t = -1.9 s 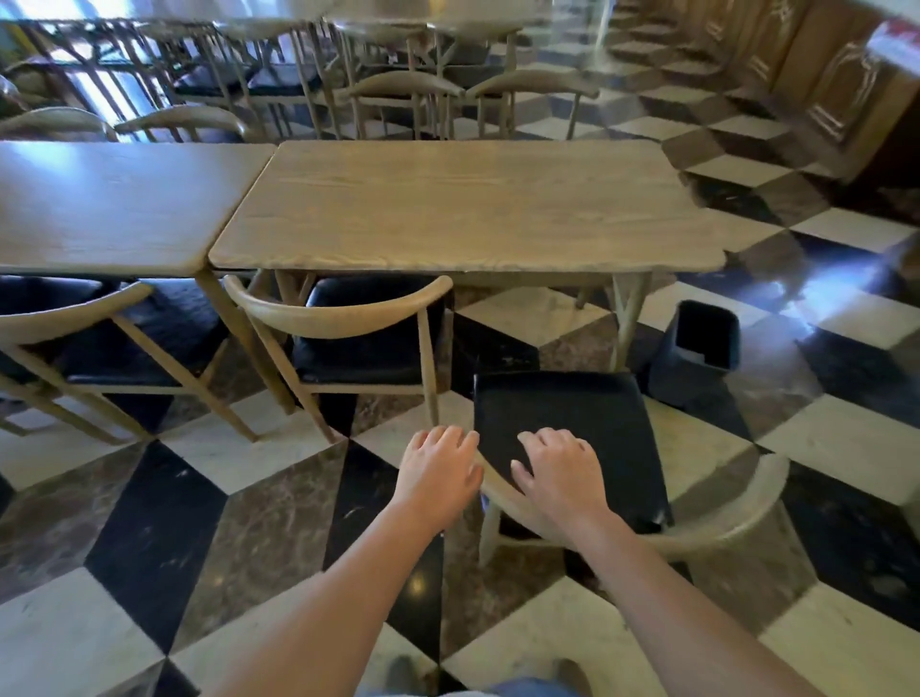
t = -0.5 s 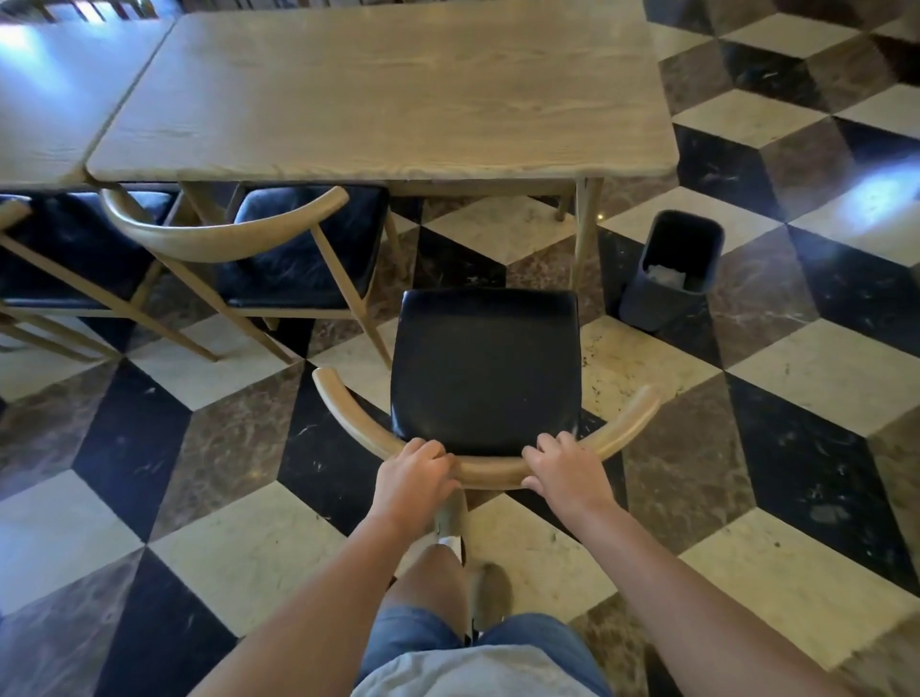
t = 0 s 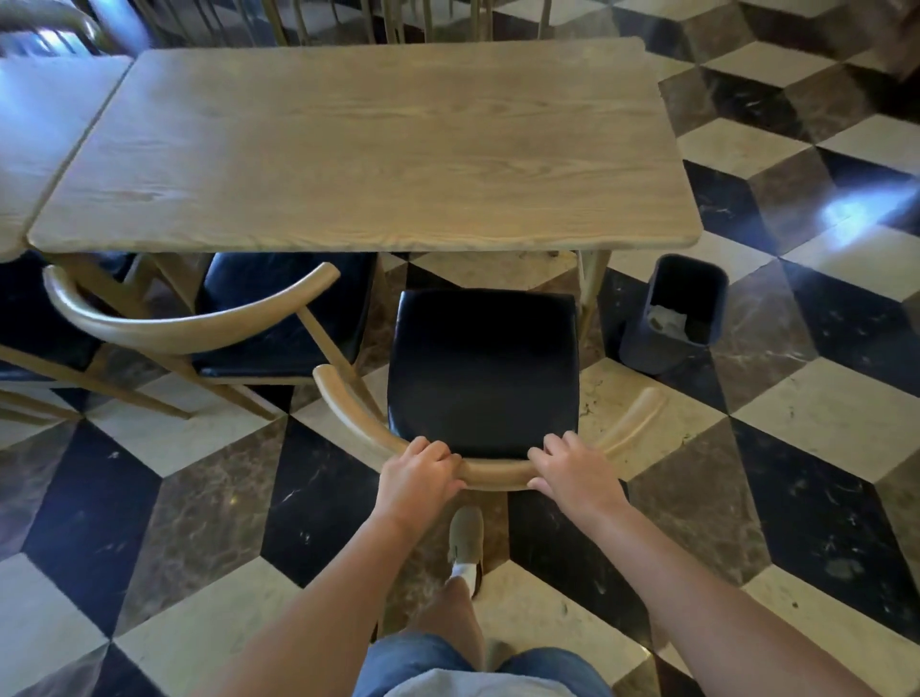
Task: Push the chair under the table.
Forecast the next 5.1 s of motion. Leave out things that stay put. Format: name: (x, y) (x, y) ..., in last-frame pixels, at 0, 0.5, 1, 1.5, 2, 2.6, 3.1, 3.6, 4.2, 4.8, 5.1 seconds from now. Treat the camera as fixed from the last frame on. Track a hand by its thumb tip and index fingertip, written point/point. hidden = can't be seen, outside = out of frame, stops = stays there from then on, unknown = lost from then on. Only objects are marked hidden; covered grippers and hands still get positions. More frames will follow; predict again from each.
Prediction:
wooden chair with black seat: (483, 382) (485, 312) (492, 304) (499, 123) stops
left hand: (463, 490)/(456, 467) (477, 364)/(475, 352) (480, 344)/(475, 330) (552, 298)/(542, 283) (796, 270)/(782, 249) outside outside outside outside outside outside
right hand: (523, 476)/(527, 446) (530, 372)/(535, 356) (533, 345)/(535, 330) (585, 305)/(593, 298) (838, 290)/(862, 264) outside outside outside outside outside outside

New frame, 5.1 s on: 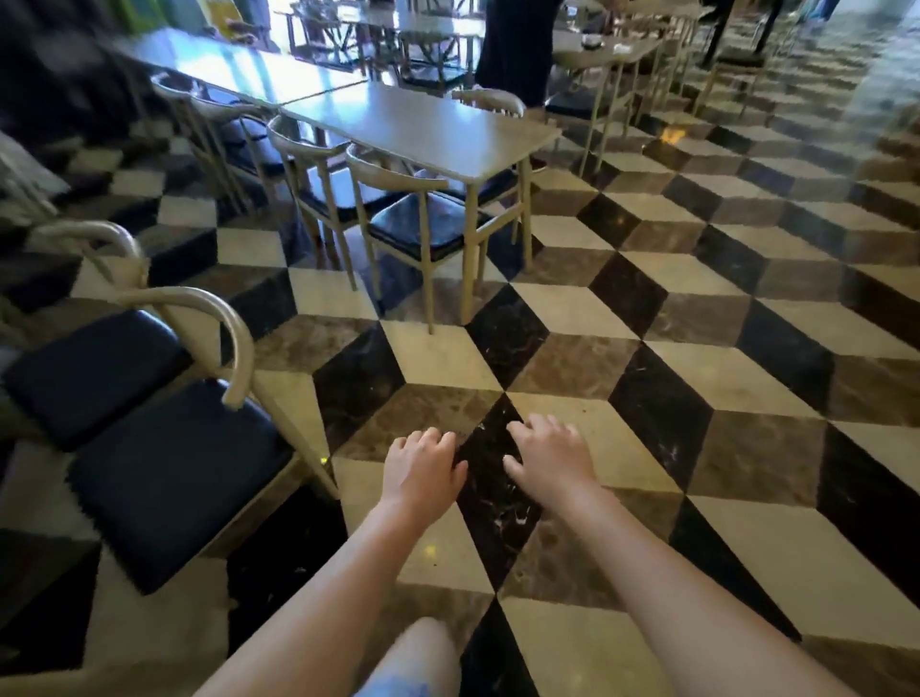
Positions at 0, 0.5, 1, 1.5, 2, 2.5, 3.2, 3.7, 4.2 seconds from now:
wooden chair with black seat: (180, 463) (180, 463) (180, 463) (180, 463) (180, 463) (191, 442) (159, 459) (85, 509) (55, 534)
left hand: (467, 457)/(456, 442) (423, 289)/(411, 282) (349, 242)/(336, 242) (266, 241)/(252, 247) (218, 279)/(199, 291) (222, 299)/(211, 314) (184, 319)/(178, 337) (107, 367)/(96, 389) (58, 405)/(42, 424)
right hand: (502, 449)/(510, 427) (439, 289)/(444, 275) (360, 239)/(356, 231) (271, 235)/(259, 233) (210, 263)/(181, 264) (214, 292)/(197, 303) (172, 314)/(164, 322) (100, 361)/(89, 370) (34, 394)/(18, 406)

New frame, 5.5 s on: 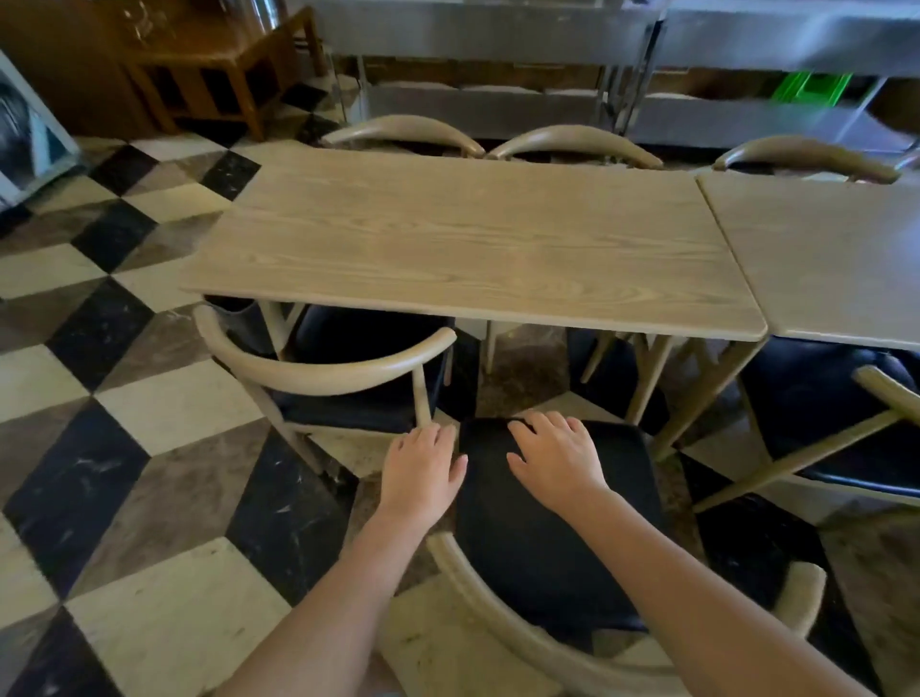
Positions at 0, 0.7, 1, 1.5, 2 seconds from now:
wooden chair with black seat: (568, 539) (565, 526) (563, 525) (559, 497) (552, 433)
left hand: (466, 449)/(454, 422) outside/(613, 670) outside/(610, 657) (609, 626)/(590, 592) (593, 484)/(580, 464)
right hand: (507, 446)/(511, 422) outside/(685, 676) outside/(687, 675) (670, 636)/(667, 609) (641, 489)/(641, 475)

